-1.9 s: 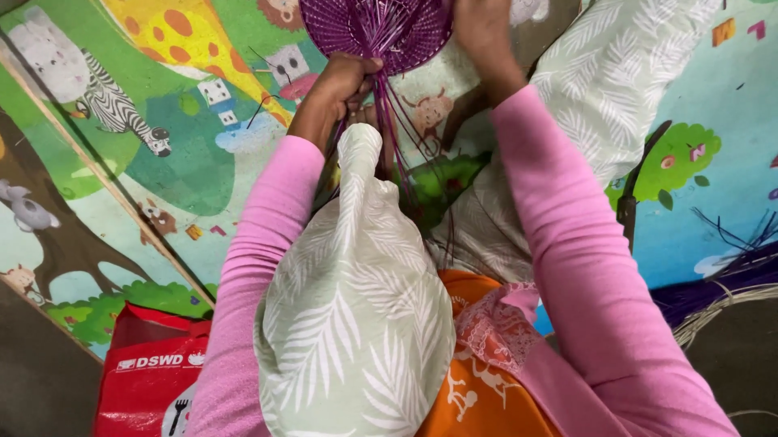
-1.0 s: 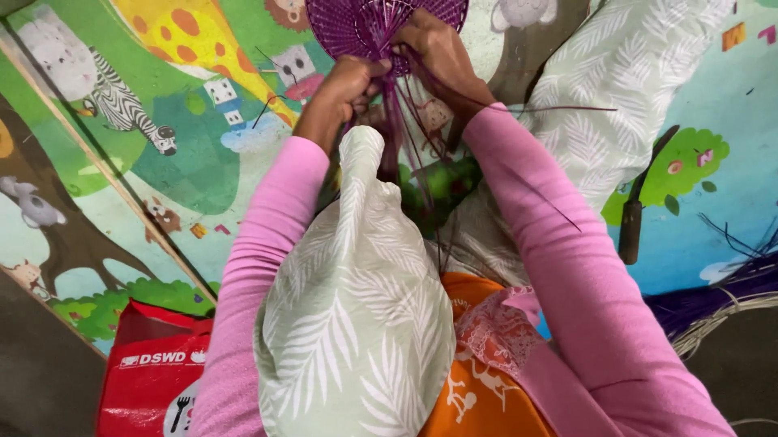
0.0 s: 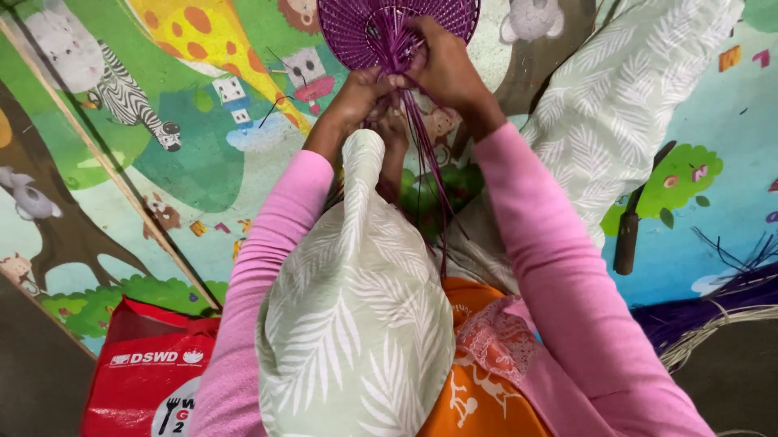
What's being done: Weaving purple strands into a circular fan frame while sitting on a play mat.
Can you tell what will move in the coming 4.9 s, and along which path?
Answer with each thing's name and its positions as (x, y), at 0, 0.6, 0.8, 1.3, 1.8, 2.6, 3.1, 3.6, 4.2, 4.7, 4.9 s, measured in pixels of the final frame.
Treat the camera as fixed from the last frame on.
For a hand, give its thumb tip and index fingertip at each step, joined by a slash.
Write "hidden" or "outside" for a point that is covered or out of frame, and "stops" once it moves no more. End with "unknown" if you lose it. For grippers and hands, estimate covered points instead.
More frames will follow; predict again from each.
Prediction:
left hand: (399, 78)/(403, 81) (406, 71)/(406, 78) (408, 77)/(403, 82) (390, 66)/(391, 74) (369, 94)/(365, 100) (393, 80)/(394, 85) (369, 107)/(362, 124) (290, 214)/(285, 210) (383, 84)/(373, 86) (381, 93)/(373, 95) (401, 82)/(384, 86)
right hand: (407, 59)/(409, 40) (429, 153)/(418, 154) (414, 63)/(414, 74) (409, 95)/(415, 114) (401, 75)/(404, 89) (415, 86)/(413, 108) (400, 70)/(406, 88) (400, 81)/(403, 92) (397, 87)/(398, 90) (390, 89)/(391, 88) (389, 88)/(391, 86)

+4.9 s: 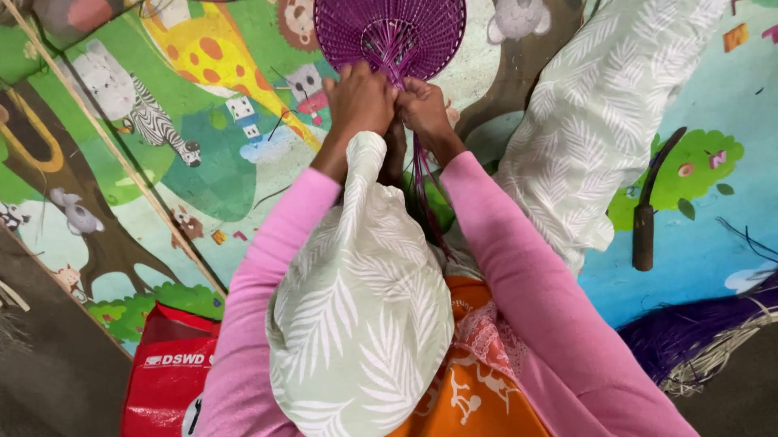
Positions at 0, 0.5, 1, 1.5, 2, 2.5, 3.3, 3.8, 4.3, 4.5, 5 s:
left hand: (397, 90)/(382, 96) (366, 74)/(373, 90) (375, 88)/(379, 99) (385, 90)/(375, 91) (388, 105)/(389, 115) (407, 79)/(397, 37) (389, 110)/(377, 89) (375, 104)/(369, 112) (386, 86)/(386, 96) (385, 81)/(389, 89) (394, 86)/(392, 96)
right hand: (387, 97)/(389, 95) (390, 82)/(394, 91) (387, 79)/(393, 93) (395, 95)/(391, 92) (389, 77)/(389, 81) (397, 75)/(390, 88) (388, 87)/(393, 94) (383, 89)/(390, 102) (396, 100)/(398, 111) (406, 140)/(413, 154) (439, 183)/(451, 168)

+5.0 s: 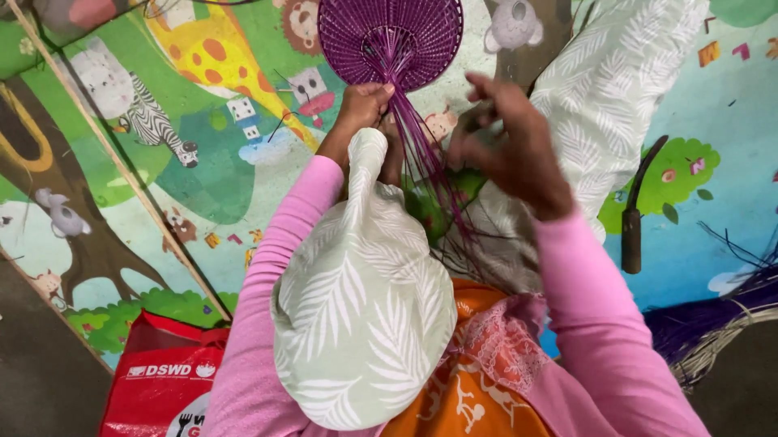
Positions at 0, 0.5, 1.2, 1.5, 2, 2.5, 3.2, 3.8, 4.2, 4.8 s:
right hand: (442, 171)/(452, 159) (398, 106)/(399, 103) (399, 38)/(386, 66) (398, 79)/(396, 101) (406, 90)/(401, 99) (404, 91)/(400, 102) (370, 125)/(373, 133) (392, 78)/(387, 89) (381, 71)/(380, 61) (404, 144)/(400, 139)

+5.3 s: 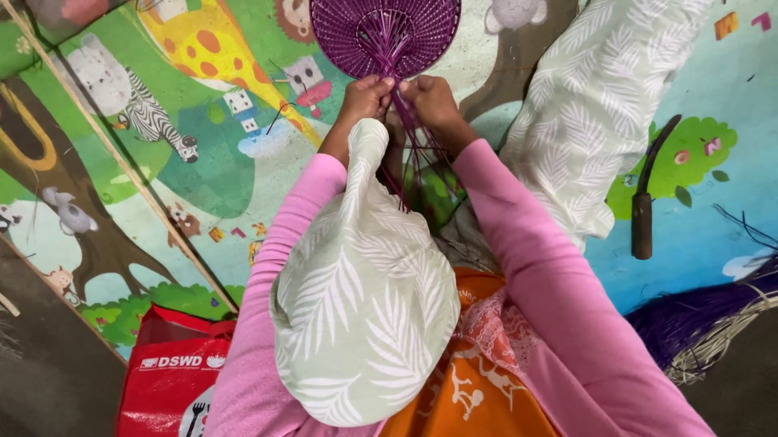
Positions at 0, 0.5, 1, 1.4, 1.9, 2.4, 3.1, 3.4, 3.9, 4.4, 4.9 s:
left hand: (394, 80)/(394, 82) (392, 74)/(391, 80) (387, 70)/(389, 74) (383, 64)/(378, 81) (321, 161)/(317, 167) (387, 87)/(367, 103) (400, 53)/(390, 65) (375, 10)/(395, 20) (380, 76)/(374, 94) (389, 103)/(383, 116) (376, 81)/(383, 79)
right hand: (402, 83)/(402, 99) (398, 78)/(404, 96) (405, 104)/(406, 120) (383, 74)/(383, 89) (389, 77)/(391, 87) (394, 80)/(393, 90) (393, 78)/(395, 91) (392, 73)/(396, 85) (387, 74)/(395, 83) (387, 75)/(388, 83) (389, 80)/(389, 81)

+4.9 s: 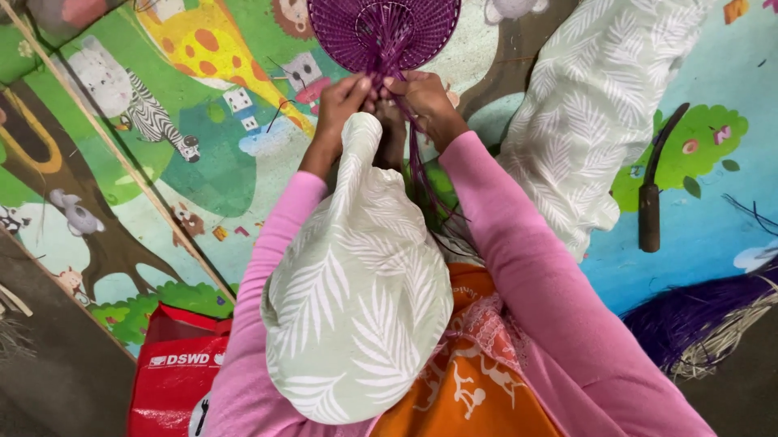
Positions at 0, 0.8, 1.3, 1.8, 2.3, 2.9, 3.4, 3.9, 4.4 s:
left hand: (369, 82)/(377, 80) (384, 69)/(385, 87) (387, 78)/(389, 85) (388, 79)/(391, 83) (389, 84)/(396, 77) (389, 82)/(394, 76) (387, 74)/(389, 88) (389, 73)/(388, 78) (386, 72)/(385, 76)
right hand: (383, 81)/(383, 82) (389, 83)/(391, 87) (422, 147)/(429, 156) (405, 88)/(396, 85) (411, 84)/(402, 89) (399, 84)/(408, 100) (405, 2)/(380, 20) (394, 74)/(391, 82) (365, 125)/(372, 124)

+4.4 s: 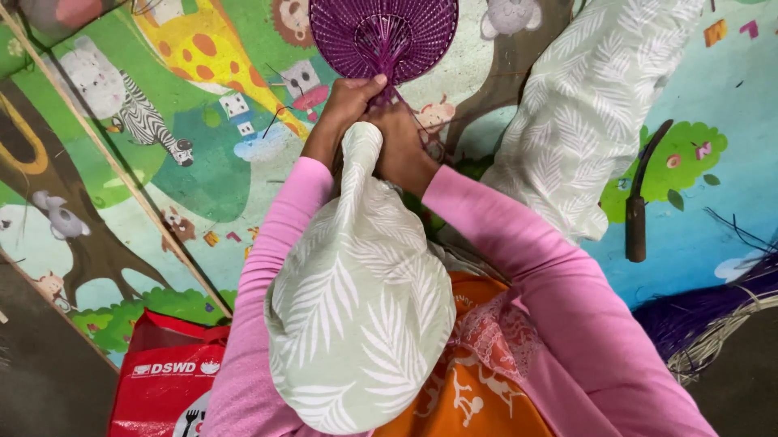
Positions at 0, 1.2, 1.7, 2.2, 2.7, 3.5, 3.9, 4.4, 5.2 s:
purple woven fan with loose strands: (383, 36) (380, 38) (379, 34) (387, 31) (385, 30) (387, 20) outside outside outside
left hand: (387, 79)/(385, 83) (389, 87)/(389, 86) (394, 84)/(391, 93) (391, 76)/(397, 83) (387, 76)/(387, 77) (382, 79)/(384, 79) (395, 28)/(402, 23) (407, 28)/(408, 58) (436, 60)/(438, 58)
right hand: (365, 130)/(371, 130) (420, 158)/(411, 149) (391, 83)/(411, 99) (390, 72)/(394, 88) (393, 77)/(392, 80) (393, 75)/(392, 78) (409, 21)/(412, 24) (433, 14)/(436, 23) (418, 42)/(432, 46)

